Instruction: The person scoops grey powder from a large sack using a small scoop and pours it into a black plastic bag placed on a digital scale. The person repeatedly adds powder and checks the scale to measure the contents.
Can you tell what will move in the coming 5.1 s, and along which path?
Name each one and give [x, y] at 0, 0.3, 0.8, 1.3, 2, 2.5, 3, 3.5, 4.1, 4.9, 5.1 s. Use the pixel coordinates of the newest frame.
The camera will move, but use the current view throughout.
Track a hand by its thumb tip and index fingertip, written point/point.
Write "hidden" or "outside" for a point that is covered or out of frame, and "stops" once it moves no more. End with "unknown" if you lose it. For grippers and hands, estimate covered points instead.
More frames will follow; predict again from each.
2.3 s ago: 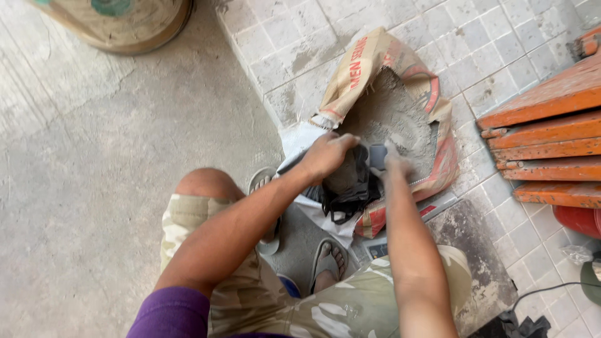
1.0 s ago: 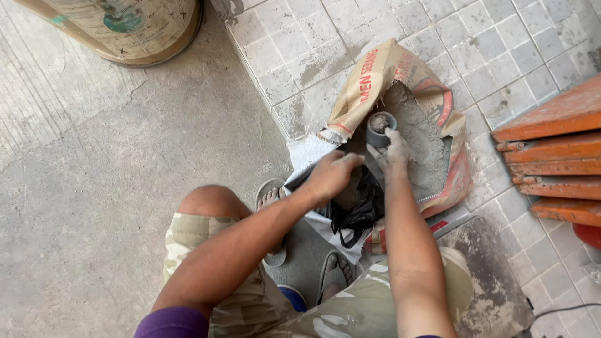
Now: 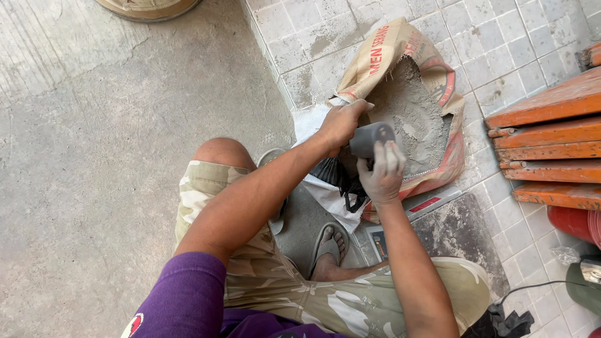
small grey cup scoop: [372, 140] [386, 143] [391, 135] [399, 111] [380, 135] [351, 148] [397, 138] [378, 142] stops
black plastic bag of powder: [340, 172] [357, 164] [364, 158] [363, 153] [350, 168] [328, 169] [347, 165] [358, 173] [374, 173] [374, 181] [413, 194]
left hand: [365, 103]/[361, 117] [370, 111]/[364, 123] [373, 124]/[362, 130] [374, 119]/[364, 128] [372, 101]/[366, 119] [366, 101]/[358, 116] [364, 110]/[356, 122] [396, 128]/[381, 134] [394, 121]/[389, 124] [400, 137]/[388, 137] [444, 137]/[431, 135]
right hand: [365, 156]/[378, 142] [394, 128]/[411, 137] [410, 114]/[402, 147] [416, 92]/[410, 112] [378, 142]/[402, 144] [344, 163]/[350, 168] [395, 135]/[411, 146] [349, 201]/[351, 187] [437, 176]/[437, 169] [415, 164]/[423, 160] [477, 179]/[490, 178]

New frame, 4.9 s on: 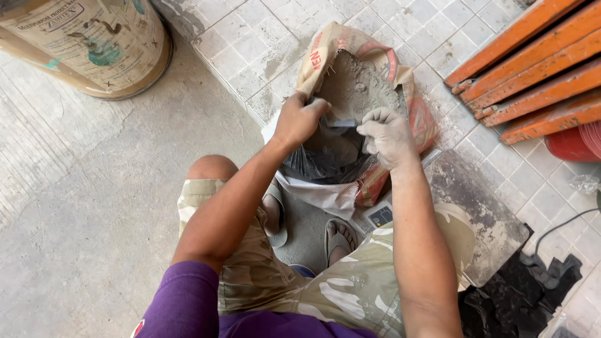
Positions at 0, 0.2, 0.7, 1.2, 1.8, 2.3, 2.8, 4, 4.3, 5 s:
black plastic bag of powder: [326, 153] [348, 147] [487, 199] [537, 251] [508, 237] [504, 236] [509, 239] stops
left hand: [326, 106]/[323, 112] [346, 88]/[341, 92] [523, 130]/[491, 134] outside/[569, 196] [543, 208]/[515, 196] [539, 219]/[515, 206] [545, 222]/[516, 212] [551, 202]/[513, 159] [550, 210]/[514, 167] [550, 215]/[517, 173]
right hand: [358, 128]/[363, 121] [395, 115]/[405, 110] [600, 197]/outside outside [565, 245]/outside [563, 235]/outside [563, 241]/outside outside [594, 243]/outside [597, 249]/outside

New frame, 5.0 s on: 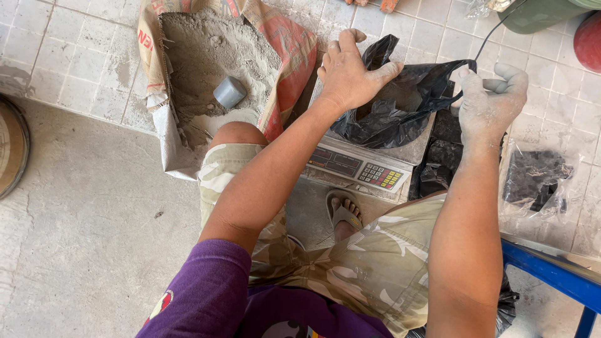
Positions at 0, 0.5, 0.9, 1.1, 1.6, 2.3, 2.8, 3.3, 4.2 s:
black plastic bag of powder: [392, 108] [390, 108] [390, 108] [390, 108] [389, 107] [384, 107] [386, 108] [385, 108] [372, 105]
left hand: [399, 65]/[361, 41] [399, 65]/[361, 42] [398, 66]/[362, 43] [399, 66]/[362, 42] [396, 63]/[385, 57] [409, 59]/[359, 35] [412, 62]/[365, 41] [408, 65]/[368, 45] [365, 10]/[352, 30]
right hand: [468, 70]/[495, 71] [470, 71]/[494, 69] [468, 71]/[492, 70] [466, 71]/[491, 70] [448, 75]/[449, 84] [472, 66]/[514, 71] [466, 65]/[505, 68] [452, 70]/[486, 73] [472, 42]/[467, 59]

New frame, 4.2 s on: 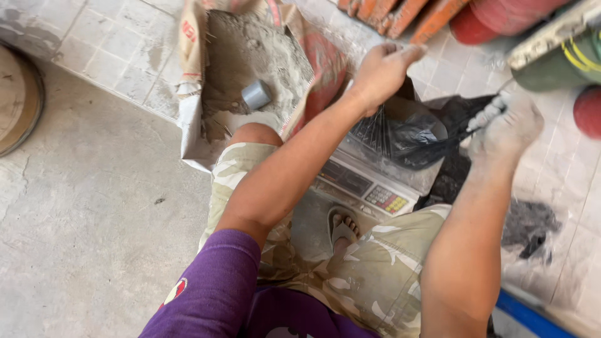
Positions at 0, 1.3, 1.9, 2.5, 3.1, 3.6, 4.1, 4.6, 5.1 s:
small grey cup scoop: [255, 96] hidden [251, 92] [223, 67] [229, 81] [244, 101] [237, 99] [231, 97] [246, 23]
black plastic bag of powder: [406, 131] [240, 116] [219, 116] [208, 125] [230, 130] [218, 138] [219, 137] [226, 132] [224, 124]
left hand: [423, 46]/[405, 61] [199, 72]/[203, 85] [199, 87]/[198, 100] [197, 84]/[203, 94] [199, 63]/[213, 70] [200, 60]/[218, 70] [191, 64]/[213, 73] [182, 61]/[204, 74] [185, 66]/[207, 77]
right hand: [506, 92]/[499, 106] [278, 78]/[289, 80] [253, 81]/[263, 75] [240, 83]/[224, 49] [232, 81]/[235, 68] [237, 109]/[254, 93] [228, 122]/[244, 109] [234, 93]/[242, 89] [250, 44]/[249, 1]

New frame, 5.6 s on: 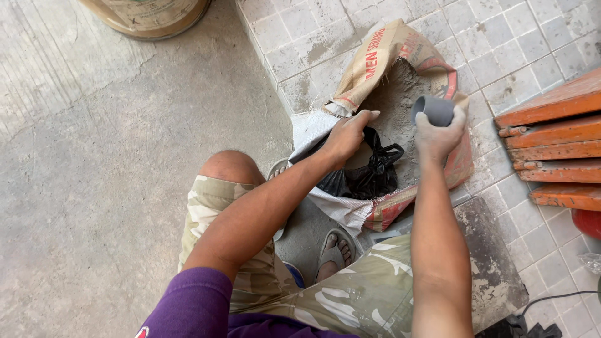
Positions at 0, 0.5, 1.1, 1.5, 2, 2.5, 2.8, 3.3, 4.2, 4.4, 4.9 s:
small grey cup scoop: [433, 111] [390, 140] [395, 134] [381, 142] stops
black plastic bag of powder: [362, 169] [361, 174] [365, 168] [358, 172] [377, 170] [490, 226] [587, 313] outside [546, 332] [543, 325] [542, 325]
left hand: [374, 114]/[373, 124] [384, 110]/[381, 118] [386, 113]/[380, 124] [387, 129]/[378, 136] [390, 132]/[382, 135] [548, 165]/[548, 168] outside outside outside/[570, 272] outside/[568, 270] outside/[574, 272]
right hand: [421, 112]/[454, 105] [395, 133]/[405, 124] [396, 129]/[413, 135] [383, 162]/[389, 164] [433, 152]/[432, 159] [594, 239]/[595, 241] outside outside outside outside outside

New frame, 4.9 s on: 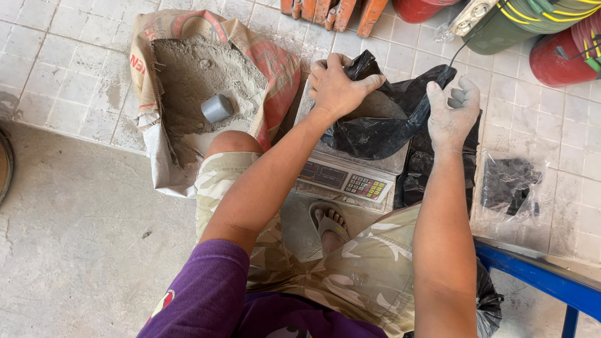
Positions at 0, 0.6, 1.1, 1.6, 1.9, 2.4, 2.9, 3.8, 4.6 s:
left hand: [382, 77]/[348, 66] [384, 93]/[355, 75] [395, 94]/[362, 41] [397, 104]/[373, 47] stops
right hand: [433, 84]/[460, 80] [418, 95]/[454, 83] [440, 89]/[487, 77] [431, 90]/[485, 75] [431, 90]/[482, 77] [431, 91]/[480, 78] [429, 92]/[477, 79] stops

